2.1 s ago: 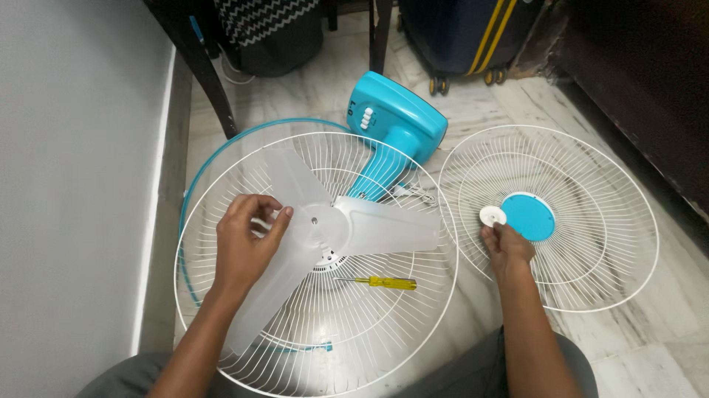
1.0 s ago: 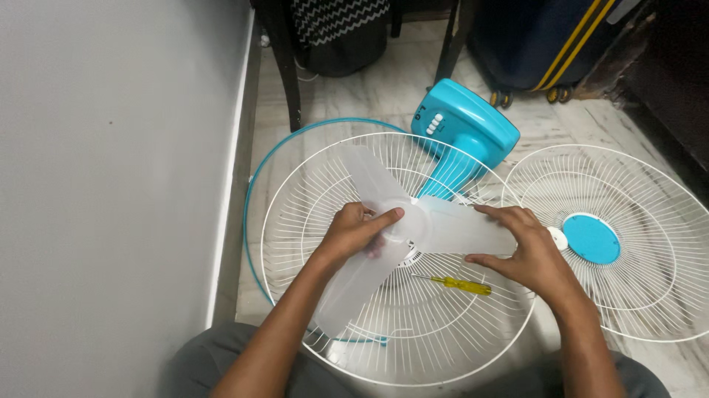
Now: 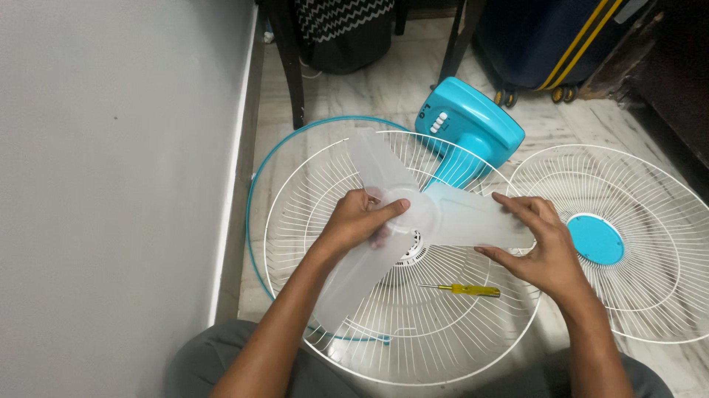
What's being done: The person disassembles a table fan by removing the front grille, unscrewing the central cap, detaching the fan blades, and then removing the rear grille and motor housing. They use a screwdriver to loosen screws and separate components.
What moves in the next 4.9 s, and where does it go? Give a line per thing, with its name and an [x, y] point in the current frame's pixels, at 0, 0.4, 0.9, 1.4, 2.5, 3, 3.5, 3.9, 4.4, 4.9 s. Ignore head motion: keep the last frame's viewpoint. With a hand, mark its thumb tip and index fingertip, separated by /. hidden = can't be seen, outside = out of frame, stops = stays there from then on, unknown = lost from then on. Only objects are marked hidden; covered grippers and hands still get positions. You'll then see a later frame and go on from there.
translucent three-blade fan propeller: [408, 212] [439, 193] [628, 148] [623, 200] [605, 214] [601, 220] stops
left hand: [407, 206]/[396, 217] [372, 175]/[388, 194] [395, 220]/[394, 200] [399, 233]/[401, 216] [397, 238]/[397, 215] [388, 231]/[396, 216] [386, 240]/[396, 220] [383, 279]/[394, 202] [391, 292]/[395, 205] [391, 291]/[396, 206]
right hand: [476, 256]/[490, 198] [519, 249]/[543, 190] [643, 238]/outside [612, 257]/[674, 265] [601, 237]/[651, 236] [402, 258]/[424, 227] [386, 248]/[412, 230] [392, 246]/[415, 223] [393, 245]/[407, 226] [405, 254]/[394, 224]

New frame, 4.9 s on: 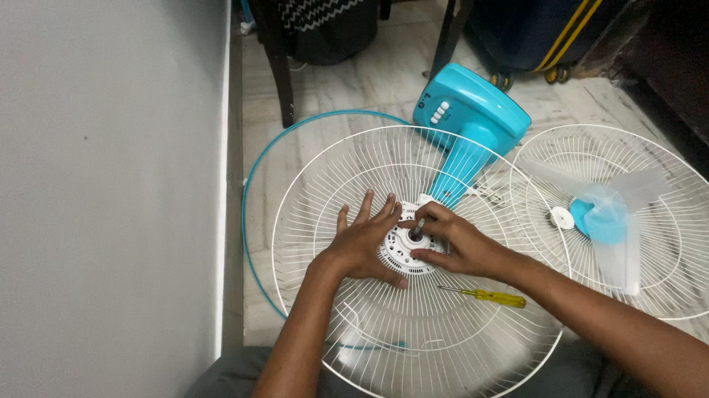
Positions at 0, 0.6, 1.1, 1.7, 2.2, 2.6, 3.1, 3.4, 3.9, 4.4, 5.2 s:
right hand: [414, 260]/[399, 229] [396, 256]/[421, 218] [396, 244]/[420, 234] [410, 259]/[402, 229] [408, 255]/[435, 222] [391, 243]/[425, 234] [400, 256]/[411, 224] [413, 259]/[403, 226] [388, 250]/[427, 227] [404, 257]/[408, 225] [390, 253]/[425, 228]

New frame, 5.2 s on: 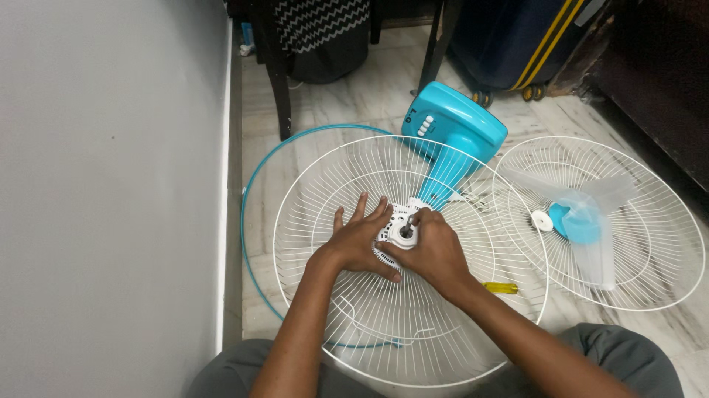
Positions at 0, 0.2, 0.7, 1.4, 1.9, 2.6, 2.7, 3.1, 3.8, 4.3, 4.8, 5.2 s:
left hand: [394, 290]/[389, 208] [394, 290]/[389, 207] [394, 290]/[391, 209] [393, 291]/[389, 209] [393, 291]/[391, 210] [393, 289]/[388, 206] [394, 289]/[389, 206] [391, 291]/[388, 208] [394, 290]/[389, 207] [392, 291]/[390, 207] [392, 291]/[388, 208] [392, 291]/[401, 217]
right hand: [382, 249]/[414, 226] [390, 250]/[409, 224] [405, 259]/[397, 225] [388, 250]/[409, 222] [413, 253]/[393, 226] [392, 249]/[409, 222] [398, 254]/[401, 222] [416, 255]/[405, 208] [397, 255]/[399, 222] [412, 253]/[404, 218] [388, 247]/[412, 220] [404, 255]/[397, 226]

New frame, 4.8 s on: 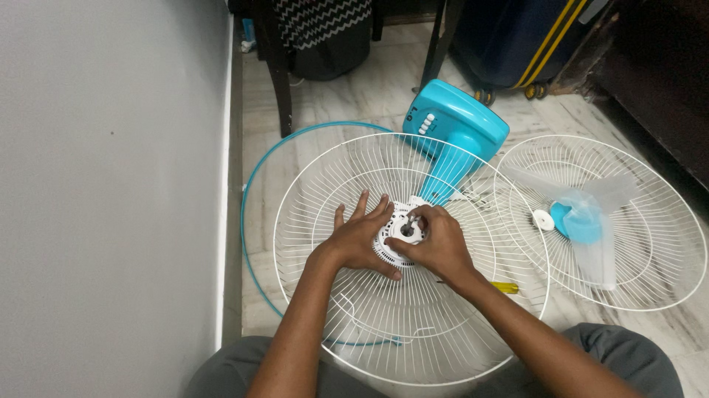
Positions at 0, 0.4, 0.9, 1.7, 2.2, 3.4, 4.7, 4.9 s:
left hand: [393, 289]/[390, 206] [393, 289]/[402, 215] [395, 287]/[391, 206] stops
right hand: [389, 246]/[414, 218] [406, 253]/[398, 224] [396, 247]/[419, 213] [409, 253]/[397, 223] [402, 245]/[416, 208] [393, 244]/[419, 212] [395, 246]/[410, 220] [404, 251]/[399, 217]

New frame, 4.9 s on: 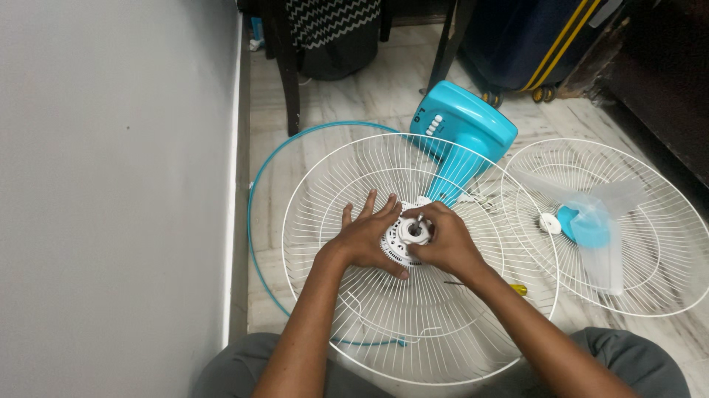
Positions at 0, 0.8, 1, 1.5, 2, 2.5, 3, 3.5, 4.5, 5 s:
right hand: [410, 252]/[406, 218] [402, 249]/[419, 226] [407, 250]/[415, 213] [412, 256]/[414, 206] [408, 252]/[409, 218] [405, 250]/[420, 210] [407, 250]/[408, 215] [401, 249]/[425, 213] [404, 250]/[416, 205] [400, 246]/[421, 225]

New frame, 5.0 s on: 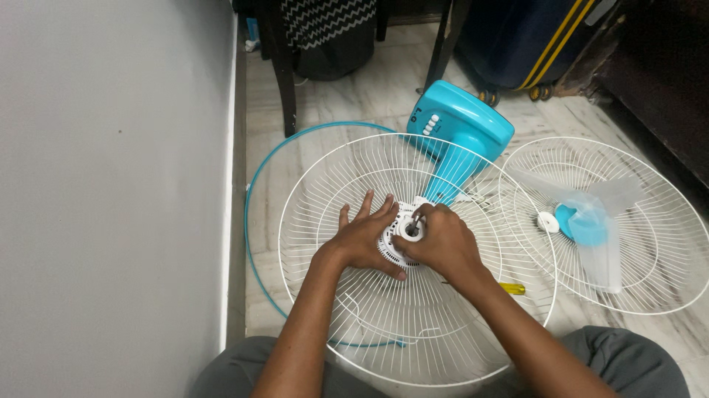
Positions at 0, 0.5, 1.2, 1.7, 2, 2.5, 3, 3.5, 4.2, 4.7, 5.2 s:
white plastic grille lock nut: [412, 229] [411, 230] [425, 216] [526, 198] [575, 206] [555, 233] [546, 241] [550, 242] [559, 245] stops
yellow-handled screwdriver: [507, 289] [507, 289] [507, 289] [507, 289] [507, 289] [507, 289] [507, 289] [507, 289] [495, 288] [568, 224] [516, 264]
left hand: [397, 287]/[396, 205] [397, 289]/[402, 209] [399, 290]/[395, 207] [399, 290]/[394, 207] [399, 290]/[392, 207] [396, 289]/[393, 208] [395, 289]/[392, 207] [400, 290]/[393, 210] [366, 215]/[353, 189] [383, 230]/[379, 203] [389, 244]/[388, 213]
right hand: [397, 247]/[418, 225] [409, 255]/[399, 216] [421, 239]/[421, 193] [511, 209]/[535, 183] [558, 209]/[586, 196] [542, 238]/[566, 223] [532, 247]/[552, 235] [561, 205]/[535, 213] [489, 307]/[486, 284] [557, 227]/[563, 214] [513, 255]/[514, 252]

